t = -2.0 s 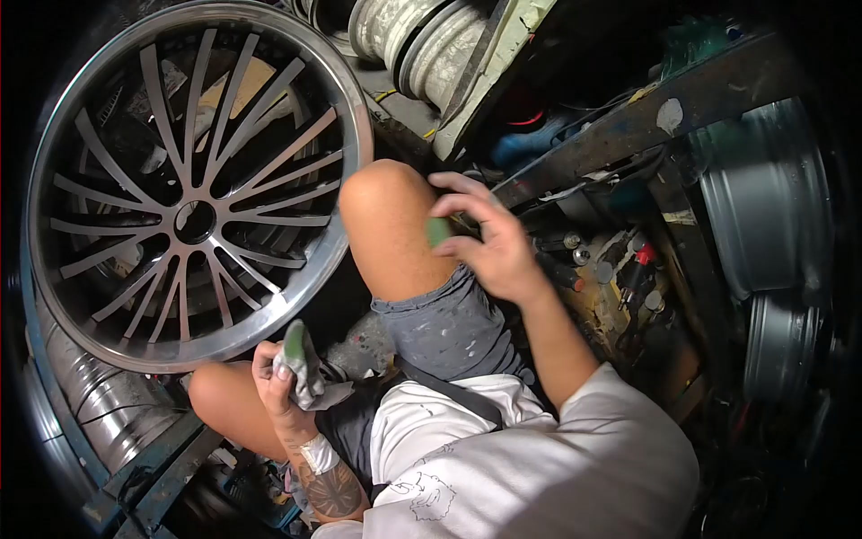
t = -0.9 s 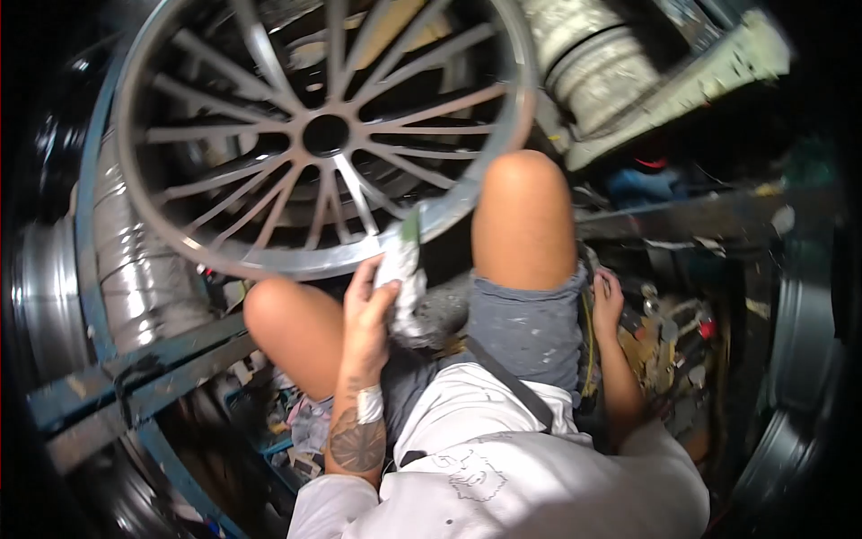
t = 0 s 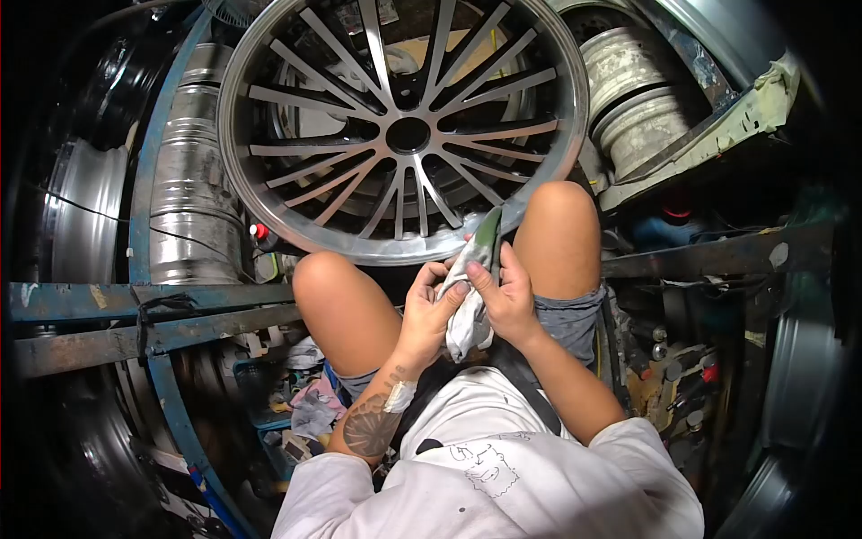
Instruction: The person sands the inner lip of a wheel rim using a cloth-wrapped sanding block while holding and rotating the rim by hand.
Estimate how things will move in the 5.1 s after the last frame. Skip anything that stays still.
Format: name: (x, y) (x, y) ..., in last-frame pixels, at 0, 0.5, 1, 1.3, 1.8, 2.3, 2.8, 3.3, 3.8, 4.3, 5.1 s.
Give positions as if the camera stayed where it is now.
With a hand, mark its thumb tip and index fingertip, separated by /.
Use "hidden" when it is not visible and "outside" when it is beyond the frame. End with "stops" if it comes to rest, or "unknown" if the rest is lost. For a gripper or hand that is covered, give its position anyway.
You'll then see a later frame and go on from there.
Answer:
green-stained white sanding cloth: (474, 283) (491, 270) (479, 277) (484, 274) (488, 261) (483, 254) (489, 242) (464, 259) (481, 243) (472, 247) (473, 220)
left hand: (464, 284)/(454, 269) (495, 321)/(484, 292) (479, 337)/(491, 307) (486, 329)/(480, 308) (492, 344)/(487, 325) (496, 307)/(477, 295) (487, 300)/(477, 283) (475, 305)/(468, 296) (415, 266)/(424, 227) (273, 7)/(277, 1) (222, 56)/(227, 48)
right hand: (469, 268)/(465, 246) (487, 259)/(484, 238) (482, 269)/(459, 256) (482, 271)/(475, 260) (487, 253)/(476, 252) (482, 244)/(473, 247) (492, 233)/(470, 221) (466, 255)/(459, 220) (477, 258)/(477, 214) (471, 256)/(462, 217) (492, 228)/(479, 215)

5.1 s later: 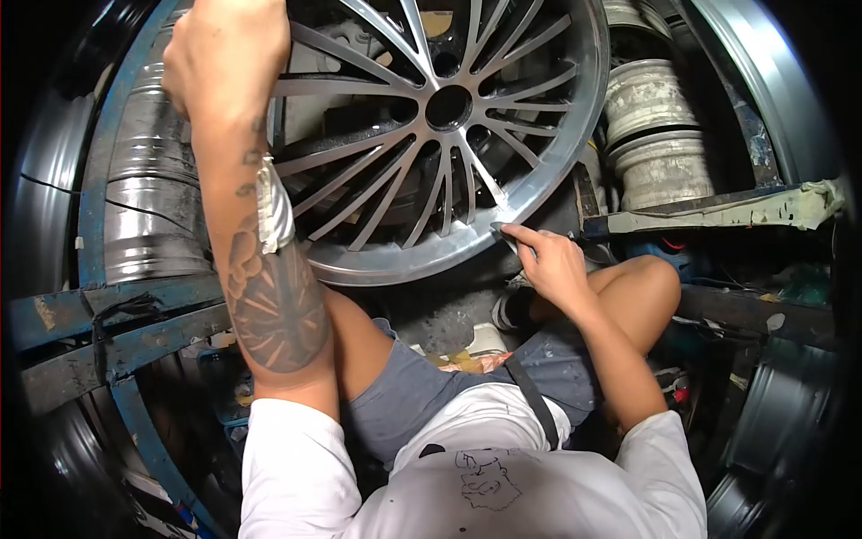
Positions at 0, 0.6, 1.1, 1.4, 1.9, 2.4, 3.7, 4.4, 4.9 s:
multi-spoke alloy wheel rim: (448, 108) (441, 105) (446, 101) (446, 99) (449, 100) (449, 98) (446, 94) (442, 86) (448, 85)
green-stained white sanding cloth: (504, 234) (502, 221) (490, 218) (502, 208) (492, 212) (485, 214) (486, 211) (493, 204) (493, 199)
left hand: outside outside/(216, 3) (235, 3)/outside outside (254, 2)/(256, 1) (261, 5)/(262, 7) outside outside (253, 14)/(245, 7)
right hand: (524, 247)/(511, 230) (511, 236)/(502, 217) (501, 241)/(493, 217) (506, 220)/(504, 200) (495, 226)/(495, 215) (495, 224)/(490, 214) (490, 223)/(496, 213) (495, 219)/(501, 206) (497, 218)/(505, 212)

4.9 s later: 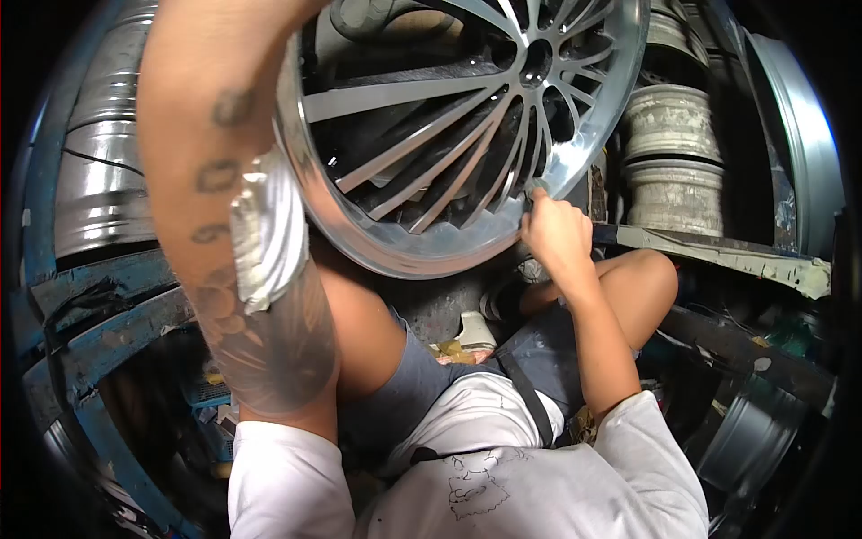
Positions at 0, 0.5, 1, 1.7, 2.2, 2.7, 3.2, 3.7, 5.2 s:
multi-spoke alloy wheel rim: (536, 63) (564, 71) (594, 74) (611, 57) (632, 50) (625, 55) (632, 56) (632, 65) (616, 69)
green-stained white sanding cloth: (532, 193) (537, 193) (537, 195) (532, 205) (529, 206) (537, 197) (552, 191) (533, 199) (546, 196)
right hand: (533, 214)/(541, 209) (541, 209)/(545, 201) (538, 215)/(542, 202) (538, 224)/(537, 213) (530, 226)/(533, 210) (548, 217)/(546, 206) (551, 209)/(552, 196) (539, 218)/(538, 213) (546, 215)/(547, 200)

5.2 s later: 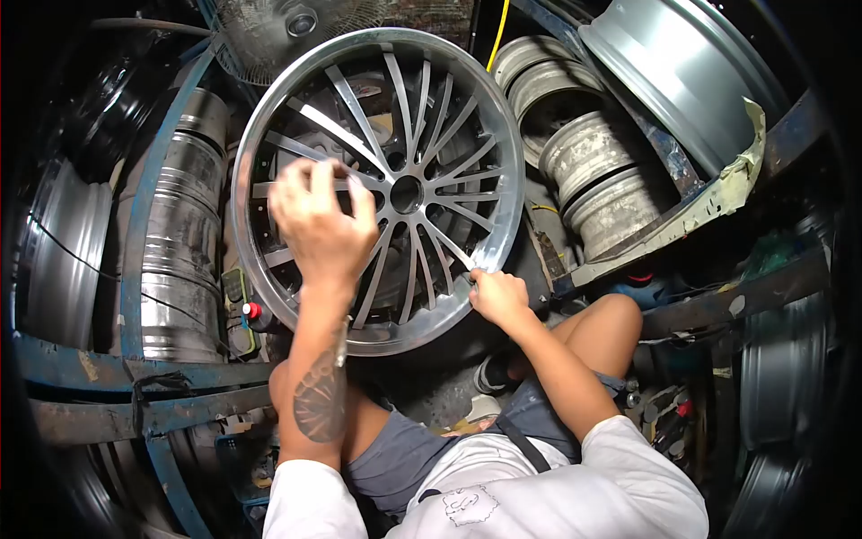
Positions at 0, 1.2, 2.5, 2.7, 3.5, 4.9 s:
green-stained white sanding cloth: (471, 279) (474, 276) (465, 286) (455, 293) (466, 290) (462, 275)
left hand: (355, 181)/(335, 165) (394, 213)/(352, 237) (390, 214)/(349, 236) (391, 218)/(350, 237) (394, 218)/(352, 237) (392, 183)/(369, 202)
right hand: (475, 293)/(475, 281) (480, 290)/(474, 282) (472, 290)/(468, 288) (466, 302)/(461, 298) (474, 302)/(472, 296) (463, 287)/(472, 280)

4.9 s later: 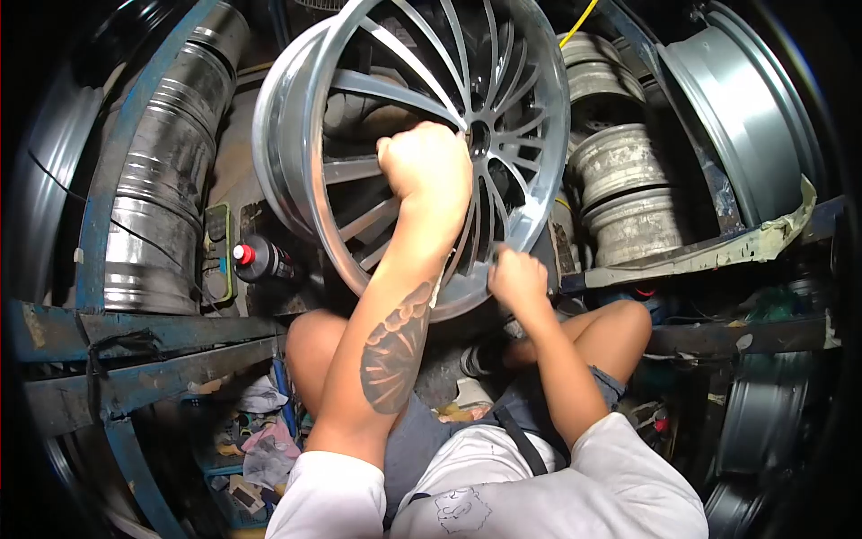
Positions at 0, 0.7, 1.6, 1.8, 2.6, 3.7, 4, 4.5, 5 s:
multi-spoke alloy wheel rim: (477, 140) (481, 141) (481, 150) (478, 148) (481, 157) (490, 166) (490, 162) (490, 165) (485, 159)
green-stained white sanding cloth: (496, 253) (498, 256) (501, 254) (497, 257) (502, 261) (498, 270) (484, 277) (494, 270) (491, 271)
left hand: (463, 136)/(429, 150) (467, 141)/(439, 153) (462, 153)/(426, 162) (459, 149)/(419, 157) (464, 158)/(417, 167) (473, 166)/(432, 176) (473, 159)/(430, 171) (473, 160)/(430, 170) (467, 156)/(421, 166)
right hand: (496, 267)/(504, 261) (498, 277)/(504, 269) (507, 267)/(504, 255) (505, 271)/(501, 258) (508, 271)/(504, 259) (498, 286)/(496, 272) (488, 291)/(488, 276) (494, 286)/(495, 273) (498, 283)/(493, 270)

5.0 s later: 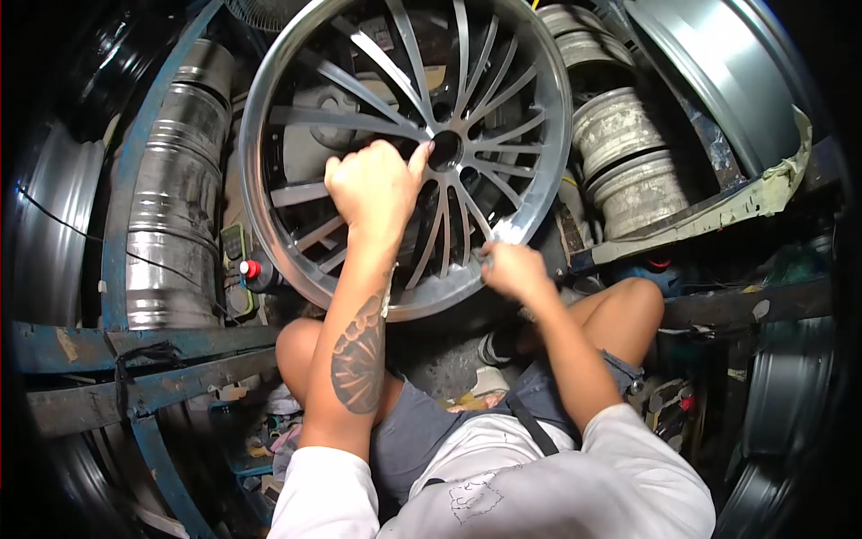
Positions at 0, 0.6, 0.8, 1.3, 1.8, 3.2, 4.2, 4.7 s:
green-stained white sanding cloth: (483, 257) (475, 267) (477, 261) (478, 262) (478, 264) (497, 246) stops
right hand: (490, 269)/(486, 256) (481, 281)/(477, 266) (485, 276)/(480, 263) (487, 280)/(486, 269) (479, 283)/(485, 272) (496, 263)/(502, 249) stops

